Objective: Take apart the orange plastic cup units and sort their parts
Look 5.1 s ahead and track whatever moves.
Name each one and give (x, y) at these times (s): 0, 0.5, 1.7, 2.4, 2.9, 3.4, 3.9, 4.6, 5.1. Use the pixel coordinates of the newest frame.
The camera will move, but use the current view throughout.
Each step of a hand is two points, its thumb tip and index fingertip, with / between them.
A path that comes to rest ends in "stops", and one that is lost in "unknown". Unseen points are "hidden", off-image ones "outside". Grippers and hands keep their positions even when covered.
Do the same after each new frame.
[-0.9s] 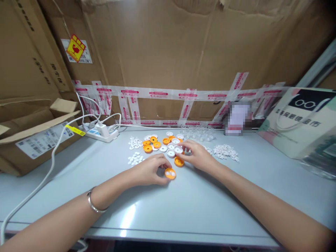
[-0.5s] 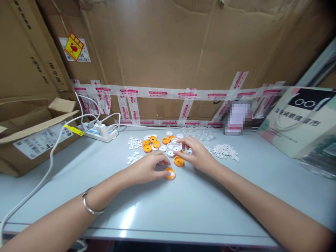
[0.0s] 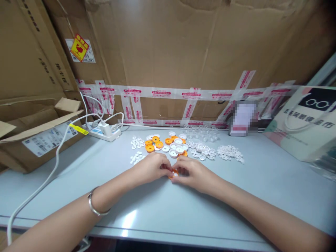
small white plastic gear: (175, 175) hidden (171, 172) (170, 172) (169, 158) hidden hidden hidden hidden
left hand: (174, 176)/(172, 175) (170, 175)/(168, 176) (176, 183)/(171, 174) (172, 181)/(168, 172) (166, 157)/(167, 160) (153, 157)/(154, 159) (168, 172)/(169, 175) (171, 173)/(165, 178) (158, 159)/(156, 162)
right hand: (172, 180)/(173, 175) (171, 177)/(173, 176) (172, 176)/(170, 178) (174, 173)/(174, 176) (173, 159)/(170, 157) (172, 178)/(169, 169) (171, 177)/(170, 176) (176, 176)/(172, 178) (173, 177)/(170, 174)

